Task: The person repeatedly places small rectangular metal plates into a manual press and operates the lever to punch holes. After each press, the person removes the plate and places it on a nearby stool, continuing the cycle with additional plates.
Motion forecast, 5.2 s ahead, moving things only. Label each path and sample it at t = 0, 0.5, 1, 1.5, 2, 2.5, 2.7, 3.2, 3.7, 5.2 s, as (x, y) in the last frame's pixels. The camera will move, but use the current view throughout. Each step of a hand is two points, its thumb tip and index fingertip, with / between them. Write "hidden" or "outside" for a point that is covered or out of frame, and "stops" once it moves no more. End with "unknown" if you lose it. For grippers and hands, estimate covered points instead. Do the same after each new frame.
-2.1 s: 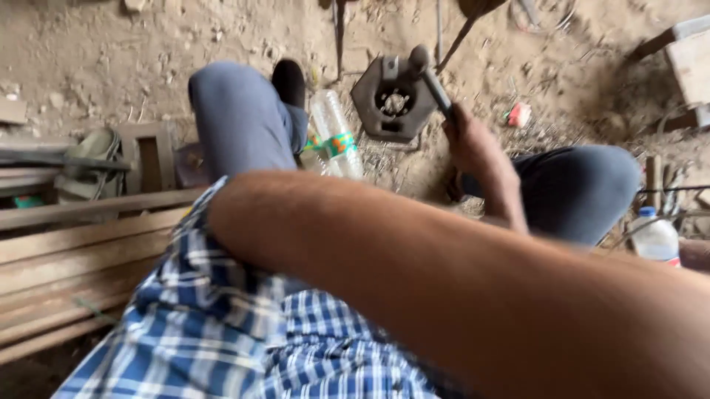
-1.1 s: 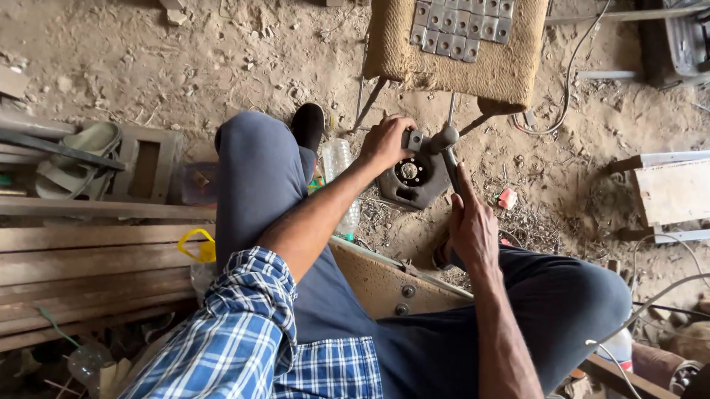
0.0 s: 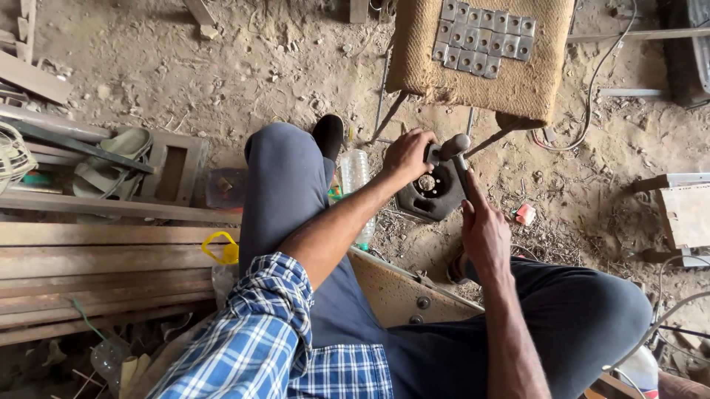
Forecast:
hammer with long dark handle: (465, 183) (465, 180) (456, 180) (460, 176) (456, 185) (459, 185) (461, 178) (458, 190) (450, 200) (450, 200)
small rectangular metal plate with hole: (433, 154) (431, 146) (429, 149) (427, 152) (423, 151) (419, 151) (422, 141) (431, 109) (466, 110) (490, 85)
left hand: (438, 160)/(437, 135) (451, 159)/(441, 132) (435, 145)/(432, 120) (420, 153)/(436, 123) (427, 164)/(429, 138) (423, 166)/(425, 142) (427, 162)/(429, 137) (429, 124)/(429, 95) (465, 119)/(478, 106) (473, 121)/(466, 99)
right hand: (464, 202)/(472, 173) (462, 200)/(466, 170) (455, 197)/(462, 166) (459, 198)/(465, 168) (453, 204)/(458, 184) (451, 206)/(458, 178) (454, 203)/(459, 173) (448, 208)/(458, 181) (485, 153)/(487, 129) (494, 96)/(497, 95)

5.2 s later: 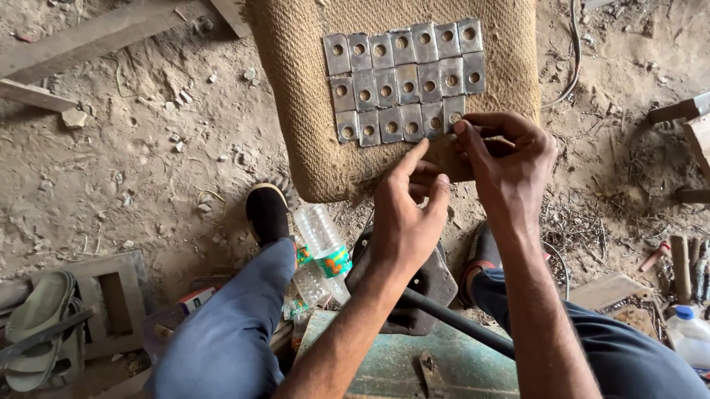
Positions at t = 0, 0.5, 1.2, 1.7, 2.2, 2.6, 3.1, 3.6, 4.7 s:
left hand: (445, 178)/(425, 139) (446, 181)/(426, 143) (451, 184)/(431, 147) (463, 188)/(440, 148) (466, 190)/(437, 145) (467, 187)/(436, 143) (467, 187)/(436, 138) (464, 188)/(439, 138) (446, 115)/(416, 50)
right hand: (465, 124)/(469, 118) (450, 135)/(466, 108) (461, 141)/(473, 124) (461, 145)/(473, 139) (467, 146)/(480, 121) (463, 143)/(470, 121) (463, 141)/(470, 123) (464, 139)/(467, 121) (465, 122)/(460, 139)

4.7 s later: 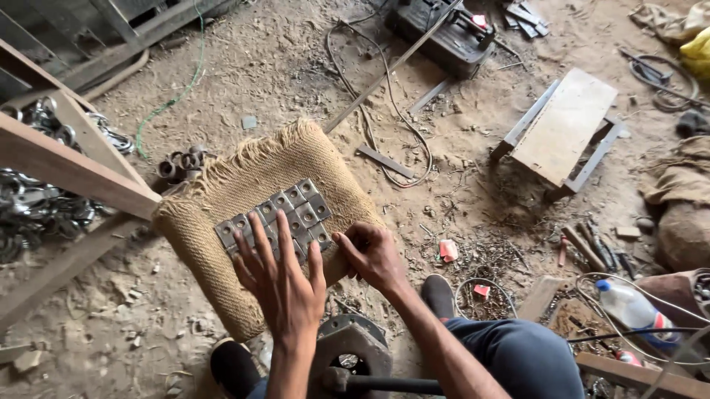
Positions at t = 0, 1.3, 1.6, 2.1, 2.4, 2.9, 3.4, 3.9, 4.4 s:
left hand: (314, 242)/(277, 212) (297, 205)/(258, 182) (300, 201)/(259, 180) (221, 235)/(182, 206) (252, 249)/(221, 213) (262, 258)/(222, 212) (262, 256)/(234, 218) (244, 226)/(212, 196) (249, 233)/(222, 203)
right hand: (337, 236)/(342, 247) (492, 381)/(499, 344) (472, 362)/(477, 340) (472, 348)/(470, 332) (475, 352)/(474, 339) (477, 365)/(477, 349) (476, 366)/(480, 349) (473, 352)/(476, 342) (472, 350)/(475, 336)

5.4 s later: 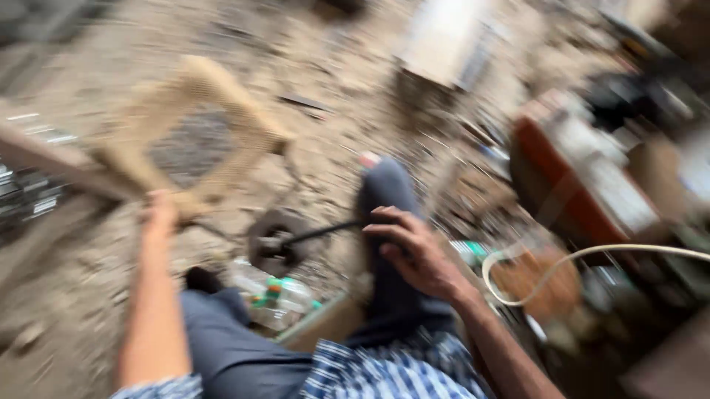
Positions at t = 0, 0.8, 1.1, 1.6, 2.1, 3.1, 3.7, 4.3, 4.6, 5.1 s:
hammer with long dark handle: (313, 234) (313, 234) (313, 234) (313, 234) (313, 234) (313, 234) (313, 234) (299, 234) (299, 211) (299, 215)
small rectangular metal plate with hole: hidden hidden hidden hidden hidden (459, 363) (269, 197) (229, 217) (255, 225) (255, 227)
left hand: (163, 174)/(152, 190) (155, 193)/(154, 201) (150, 196)/(153, 200) (145, 194)/(141, 202) (147, 194)/(132, 205) (180, 199)/(176, 189) (273, 195)/(266, 191) (244, 218)/(218, 205) (266, 231)/(249, 214) (266, 238)/(249, 216)
right hand: (387, 251)/(375, 235) (525, 367)/(531, 344) (517, 358)/(534, 355) (519, 354)/(530, 353) (524, 359)/(527, 352) (465, 364)/(460, 356) (277, 209)/(275, 199) (307, 238)/(292, 223) (312, 221)/(296, 203) (314, 226)/(295, 205)

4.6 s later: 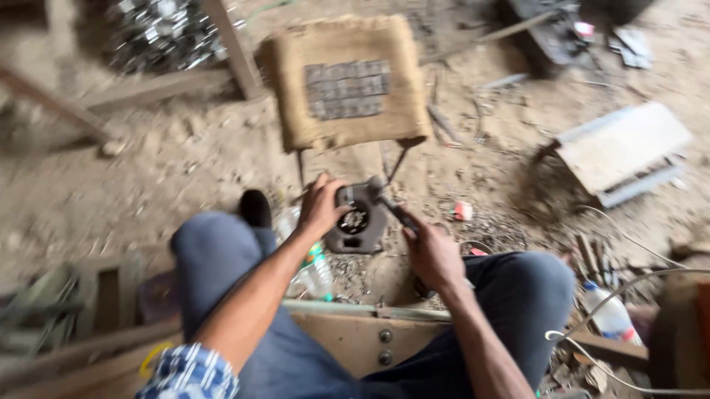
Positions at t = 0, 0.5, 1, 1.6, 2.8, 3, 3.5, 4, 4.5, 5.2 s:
hammer with long dark handle: (399, 213) (394, 216) (388, 219) (385, 209) (380, 209) stops
left hand: (349, 207)/(348, 182) (343, 213)/(345, 184) (342, 211)/(341, 186) (349, 208)/(345, 187) (359, 204)/(344, 174) (342, 198)/(348, 173) (329, 183)/(342, 169) (337, 190)/(350, 162) (341, 196)/(355, 158) (343, 208)/(339, 147)
right hand: (402, 230)/(400, 204) (398, 235)/(395, 203) (394, 228)/(405, 231) (385, 219)/(397, 235) (381, 216)/(393, 234) (380, 216)/(391, 236) (378, 216)/(390, 235) (377, 215)/(389, 234) stops

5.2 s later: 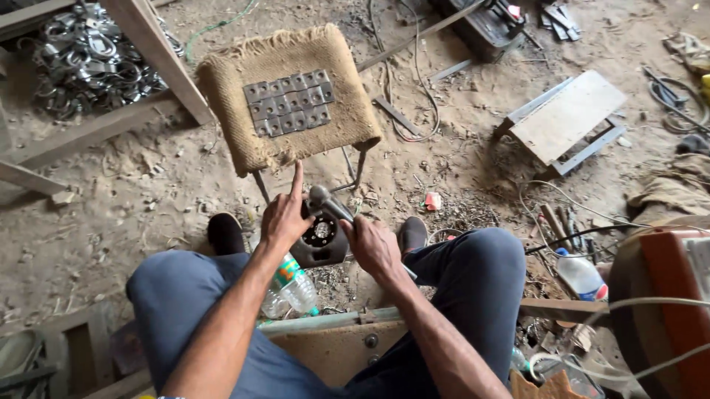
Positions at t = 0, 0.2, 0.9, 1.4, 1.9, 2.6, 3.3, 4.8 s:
left hand: (310, 219)/(294, 160) (311, 218)/(295, 162) (313, 213)/(306, 157) (314, 210)/(303, 157) (316, 221)/(299, 159) (324, 217)/(313, 185) (310, 215)/(314, 192) (301, 204)/(310, 184)
right hand: (343, 221)/(357, 232) (346, 219)/(359, 230) (345, 216)/(357, 234) (347, 224)/(360, 230) (337, 227)/(351, 235) (343, 223)/(355, 232) (338, 231)/(357, 238) (342, 237)/(358, 241)

